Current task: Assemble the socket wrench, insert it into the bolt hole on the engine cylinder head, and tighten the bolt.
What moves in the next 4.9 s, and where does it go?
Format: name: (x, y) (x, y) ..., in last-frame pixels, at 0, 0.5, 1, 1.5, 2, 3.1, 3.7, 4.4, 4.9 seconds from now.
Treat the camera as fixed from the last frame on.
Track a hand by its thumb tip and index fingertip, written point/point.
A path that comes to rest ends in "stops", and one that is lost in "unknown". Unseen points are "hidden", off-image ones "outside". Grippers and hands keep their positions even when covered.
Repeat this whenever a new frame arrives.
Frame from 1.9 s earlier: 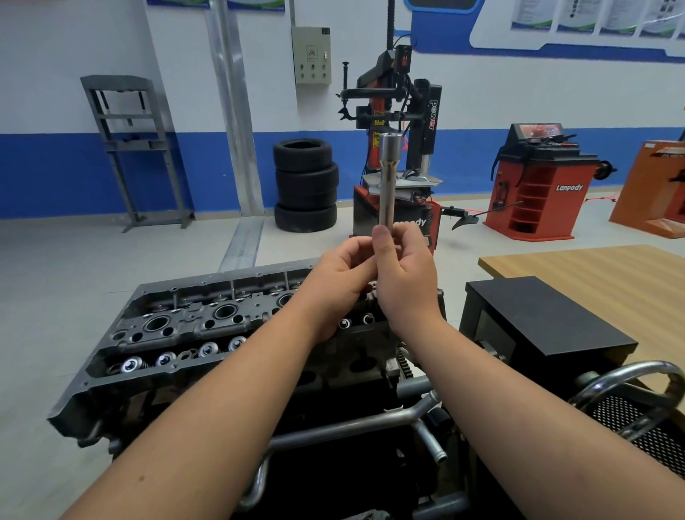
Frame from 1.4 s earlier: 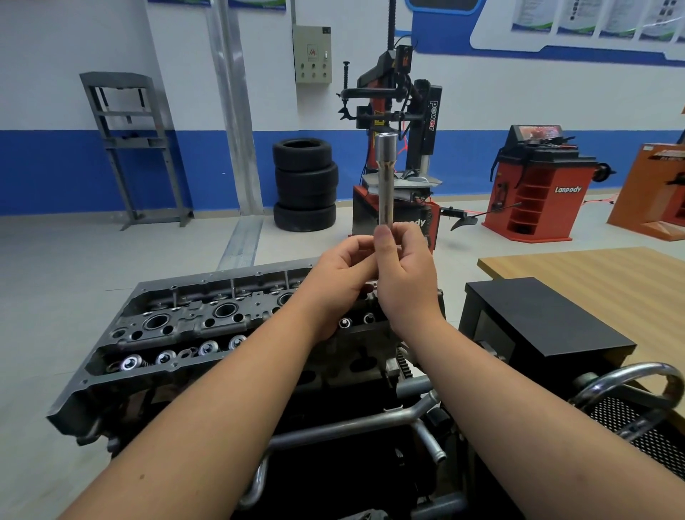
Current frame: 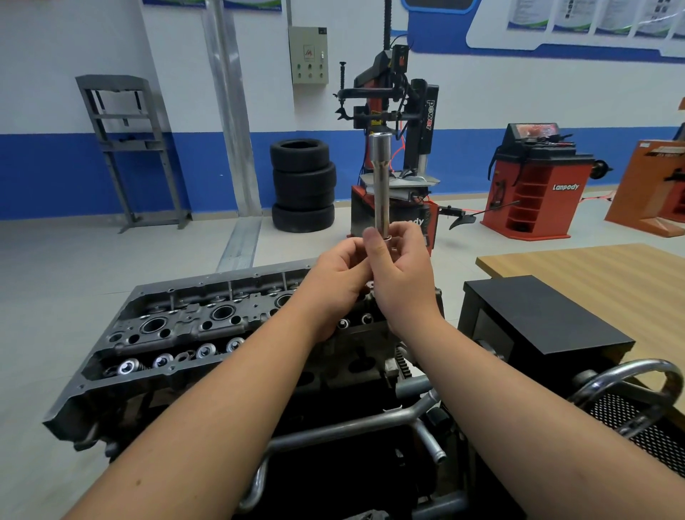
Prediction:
right hand: (368, 227)/(374, 230) (375, 224)/(377, 230) (376, 223)/(375, 229) (373, 224)/(376, 230) (372, 224)/(371, 230) (372, 227)/(371, 237) (383, 223)/(368, 240) (373, 226)/(374, 229) (379, 224)/(372, 231)

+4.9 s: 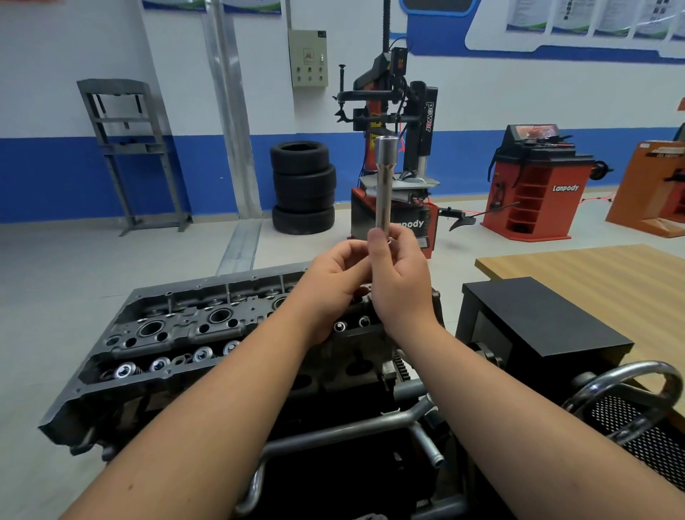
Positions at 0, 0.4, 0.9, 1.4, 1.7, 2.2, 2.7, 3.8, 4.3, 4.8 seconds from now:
right hand: (375, 228)/(368, 234) (385, 224)/(364, 247) (385, 226)/(366, 246) (381, 229)/(363, 242) (374, 230)/(371, 240) (374, 230)/(370, 242) stops

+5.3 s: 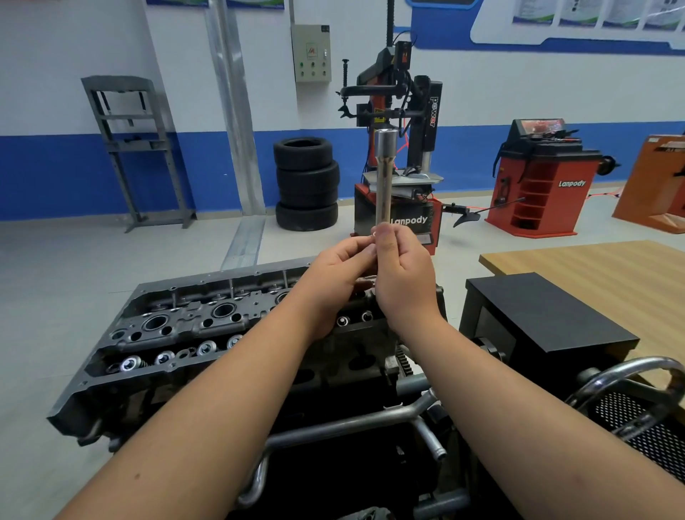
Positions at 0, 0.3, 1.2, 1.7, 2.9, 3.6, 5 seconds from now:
right hand: (385, 222)/(369, 240) (369, 225)/(377, 232) (372, 223)/(375, 227) (380, 222)/(376, 227) (376, 222)/(378, 234) (383, 221)/(366, 236) (381, 222)/(366, 237)

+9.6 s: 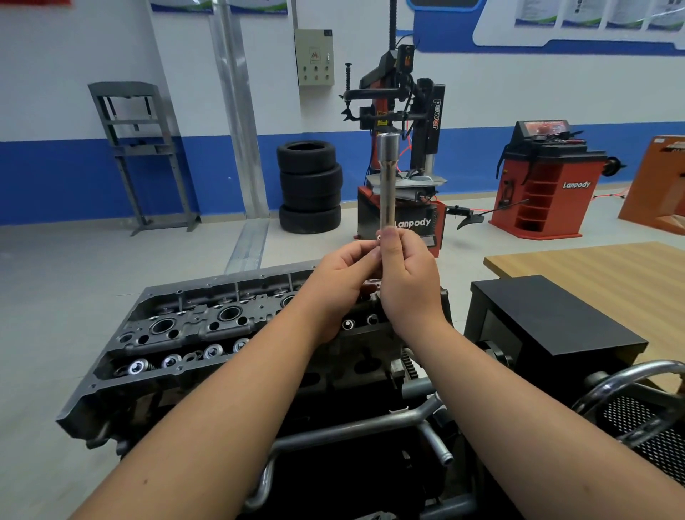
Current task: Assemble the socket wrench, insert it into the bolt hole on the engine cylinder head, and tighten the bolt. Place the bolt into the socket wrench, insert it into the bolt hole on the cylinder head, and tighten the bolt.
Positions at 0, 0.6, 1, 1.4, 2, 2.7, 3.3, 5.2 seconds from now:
chrome socket extension bar with black bit: (387, 217) (388, 216) (390, 215) (389, 215) (388, 216) (380, 222) (377, 188) hidden
left hand: (383, 246)/(395, 249) (386, 252)/(389, 251) (383, 253)/(391, 250) (381, 248)/(394, 246) (388, 251)/(394, 249) (391, 254)/(395, 249) (392, 210)/(390, 212) unknown
right hand: (389, 226)/(373, 242) (382, 226)/(380, 233) (390, 223)/(378, 236) (391, 225)/(372, 241) (381, 226)/(378, 232) (393, 226)/(375, 243) (413, 220)/(384, 239) unknown

